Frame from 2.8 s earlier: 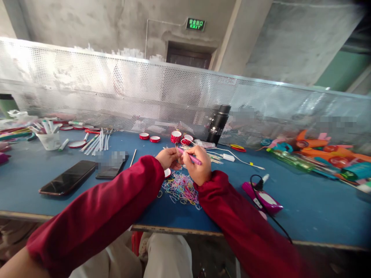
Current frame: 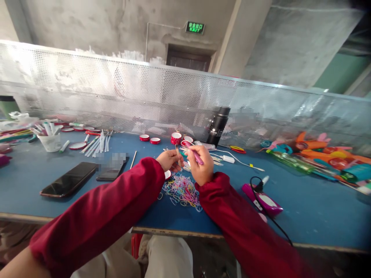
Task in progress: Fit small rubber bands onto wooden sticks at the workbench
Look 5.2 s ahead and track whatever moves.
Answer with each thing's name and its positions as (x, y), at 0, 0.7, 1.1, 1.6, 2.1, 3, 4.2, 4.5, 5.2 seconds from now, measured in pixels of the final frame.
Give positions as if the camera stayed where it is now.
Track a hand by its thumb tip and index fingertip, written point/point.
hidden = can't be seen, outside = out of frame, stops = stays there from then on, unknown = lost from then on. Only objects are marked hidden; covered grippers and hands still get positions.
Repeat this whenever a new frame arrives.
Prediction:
pink marker pen: (195, 154) (193, 152) (191, 151) (191, 153) (192, 152) (200, 149) (206, 147) (226, 128) (252, 142)
right hand: (190, 152)/(189, 150) (176, 162)/(184, 150) (176, 164)/(182, 151) (178, 163)/(182, 151) (178, 162)/(183, 151) (201, 151)/(195, 144) (199, 143)/(198, 143) (212, 126)/(214, 122) (234, 140)/(233, 135)

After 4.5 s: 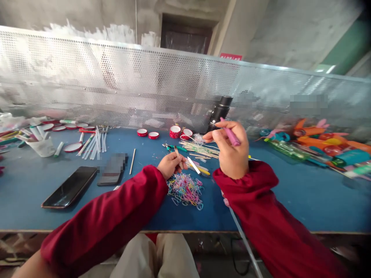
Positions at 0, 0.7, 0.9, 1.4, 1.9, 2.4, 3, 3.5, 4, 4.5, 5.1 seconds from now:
pink marker pen: (230, 134) (258, 155) (217, 143) (197, 159) (200, 157) (202, 154) (203, 160) stops
right hand: (215, 132)/(217, 127) (239, 152)/(238, 145) (225, 139)/(205, 131) (193, 158)/(191, 152) (194, 155)/(194, 153) (197, 153)/(193, 144) (198, 156)/(197, 159) stops

